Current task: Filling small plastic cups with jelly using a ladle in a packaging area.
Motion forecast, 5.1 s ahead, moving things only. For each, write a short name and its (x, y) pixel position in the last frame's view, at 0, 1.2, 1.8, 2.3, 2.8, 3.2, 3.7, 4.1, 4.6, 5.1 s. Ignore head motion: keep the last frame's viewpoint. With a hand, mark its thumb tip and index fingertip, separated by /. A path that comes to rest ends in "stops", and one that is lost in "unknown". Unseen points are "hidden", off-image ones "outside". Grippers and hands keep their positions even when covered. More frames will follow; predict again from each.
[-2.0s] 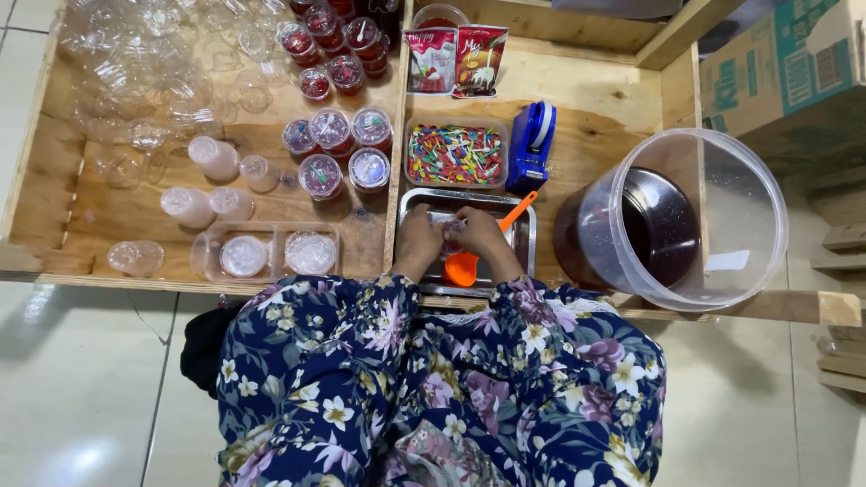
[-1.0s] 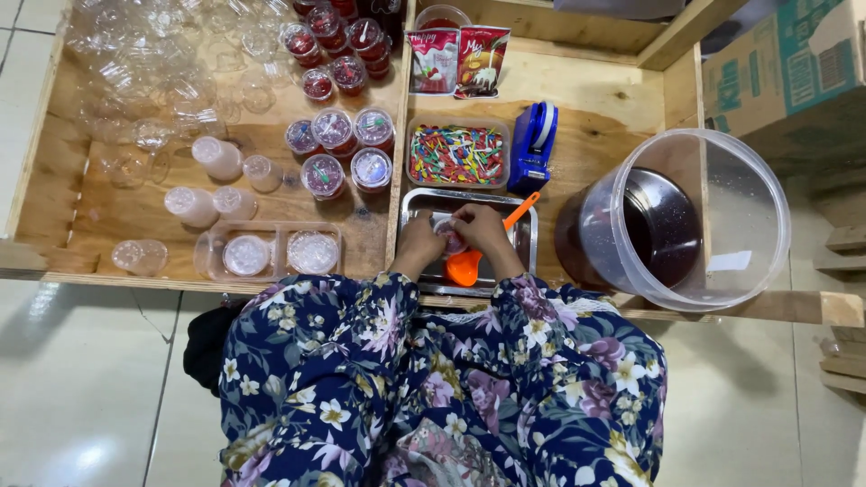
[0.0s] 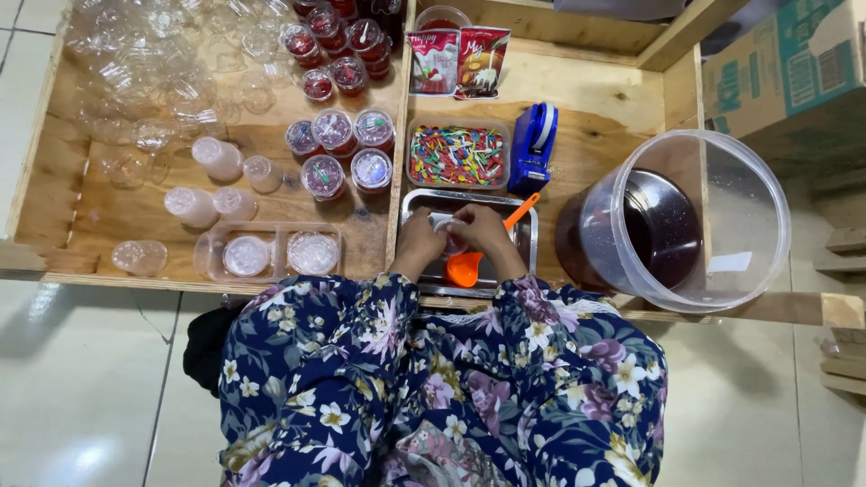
lidded cup of red jelly: (451, 235) (450, 237) (451, 236) (451, 235) (450, 236) (452, 237) (451, 232) (448, 229) (450, 223) (439, 197)
left hand: (443, 232)/(429, 215) (442, 227)/(425, 211) (445, 238)/(431, 223) (441, 229)/(428, 213) (447, 236)/(434, 222) (443, 229)/(427, 214) (442, 227)/(426, 211) (440, 228)/(428, 218) (441, 227)/(434, 221) (426, 205)/(425, 196)
right hand: (449, 226)/(457, 219) (450, 229)/(456, 218) (455, 225)/(454, 221) (451, 240)/(460, 223) (447, 230)/(452, 217) (457, 225)/(459, 218) (445, 248)/(460, 222) (442, 226)/(454, 216) (460, 212)/(461, 209) (457, 188)/(456, 183)

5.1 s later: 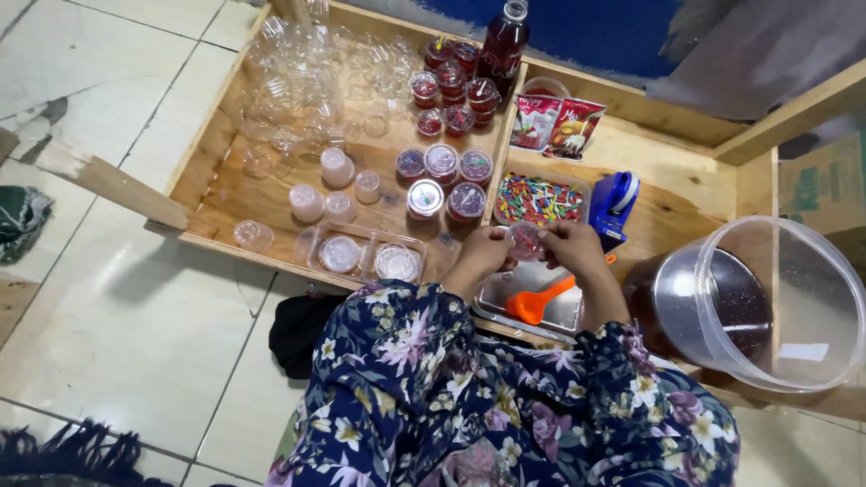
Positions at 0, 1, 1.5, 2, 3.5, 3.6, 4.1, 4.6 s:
lidded cup of red jelly: (525, 242) (393, 155) stops
orange plastic ladle: (551, 292) (551, 292) (551, 292) (551, 292) (537, 288) (535, 287) (546, 283) (702, 240)
small clear plastic cup: (367, 187) (367, 187) (362, 188) (352, 185) (508, 255) (509, 254) (509, 254) (506, 245)
left hand: (512, 247)/(510, 239) (372, 152)/(380, 160) (340, 151)/(351, 159) (332, 164)/(348, 171) (532, 262)/(510, 226) (532, 261)/(511, 224) (526, 265)/(507, 222) (526, 254)/(504, 220)
right hand: (543, 237)/(542, 234) (401, 140)/(404, 146) (399, 121)/(398, 117) (351, 175)/(351, 167) (577, 261)/(590, 264) (573, 260)/(585, 268) (580, 245)/(592, 243) (784, 233)/(807, 219)

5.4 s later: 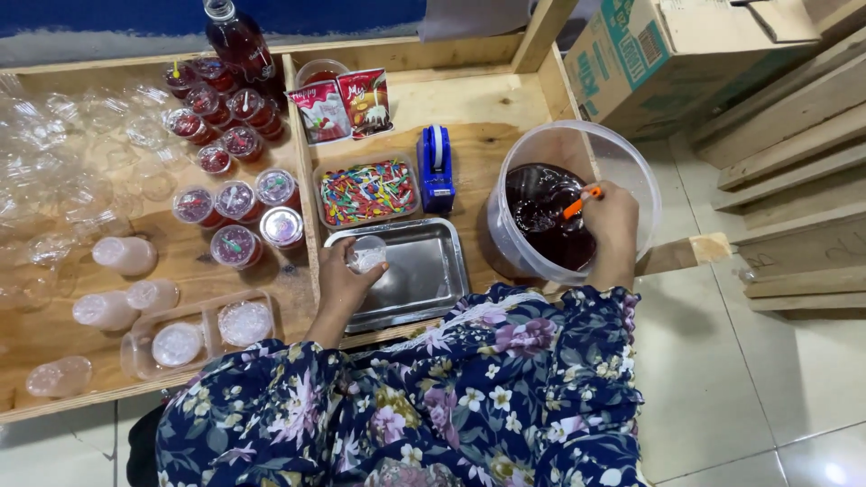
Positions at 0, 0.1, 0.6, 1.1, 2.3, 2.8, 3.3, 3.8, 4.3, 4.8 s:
orange plastic ladle: (571, 211) (564, 214) (538, 201) (580, 192) (582, 198) (538, 220) (584, 175) (554, 214) (548, 185) (587, 200)
right hand: (584, 198)/(584, 195) (578, 201)/(573, 197) (574, 178)/(563, 173) (598, 183)/(593, 178) (598, 184)/(598, 183) (551, 202)/(543, 205) (612, 165)/(605, 161) (568, 202)/(558, 201) (579, 172)/(573, 168) (596, 191)/(598, 187)

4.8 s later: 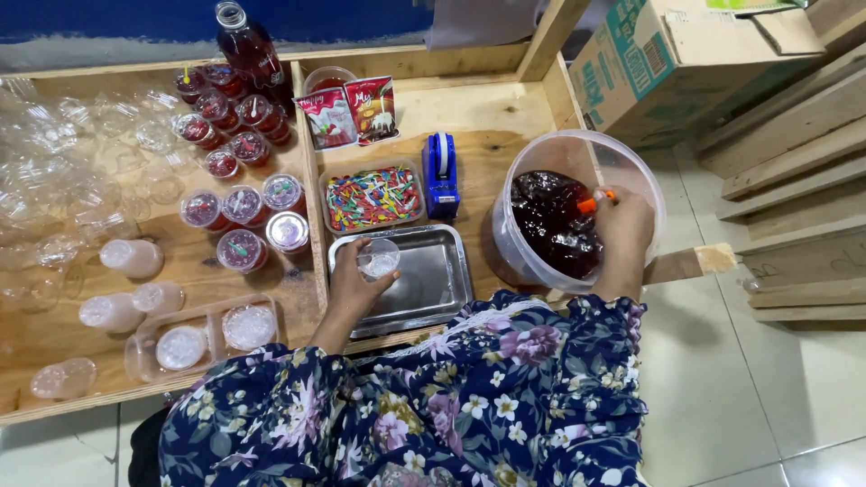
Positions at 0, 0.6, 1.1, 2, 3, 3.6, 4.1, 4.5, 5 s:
orange plastic ladle: (587, 206) (539, 221) (581, 186) (484, 191) (538, 178) (585, 200) (586, 202) (610, 197) (545, 184)
left hand: (396, 276)/(367, 240) (394, 276)/(367, 240) (397, 275)/(368, 238) (388, 269)/(354, 226) (385, 267)/(355, 229) (399, 292)/(382, 244) (397, 290)/(381, 243) (397, 286)/(377, 240) (388, 274)/(357, 235)
right hand: (597, 197)/(599, 193) (557, 201)/(551, 205) (648, 171)/(632, 176) (567, 175)/(553, 180) (626, 174)/(614, 172) (620, 185)/(620, 189) (626, 187)/(620, 189) (671, 183)/(660, 187) (636, 173)/(621, 175)

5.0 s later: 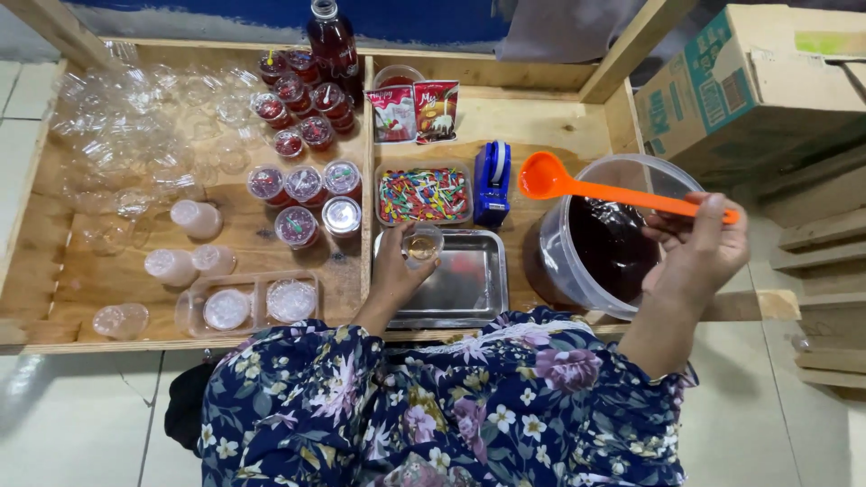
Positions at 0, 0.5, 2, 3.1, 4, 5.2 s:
orange plastic ladle: (618, 195) (462, 223) (652, 216) (537, 204) (582, 193) (651, 226)
small clear plastic cup: (422, 245) (417, 245) (442, 261) (422, 245) (415, 240) (432, 258)
left hand: (436, 265)/(411, 223) (433, 262)/(405, 225) (448, 284)/(439, 240) (437, 265)/(412, 227) (432, 261)/(405, 220) (440, 282)/(430, 236)
right hand: (721, 195)/(702, 196) (501, 214)/(496, 213) (696, 204)/(688, 208) (630, 196)/(612, 200) (689, 198)/(666, 199) (705, 210)/(693, 217)

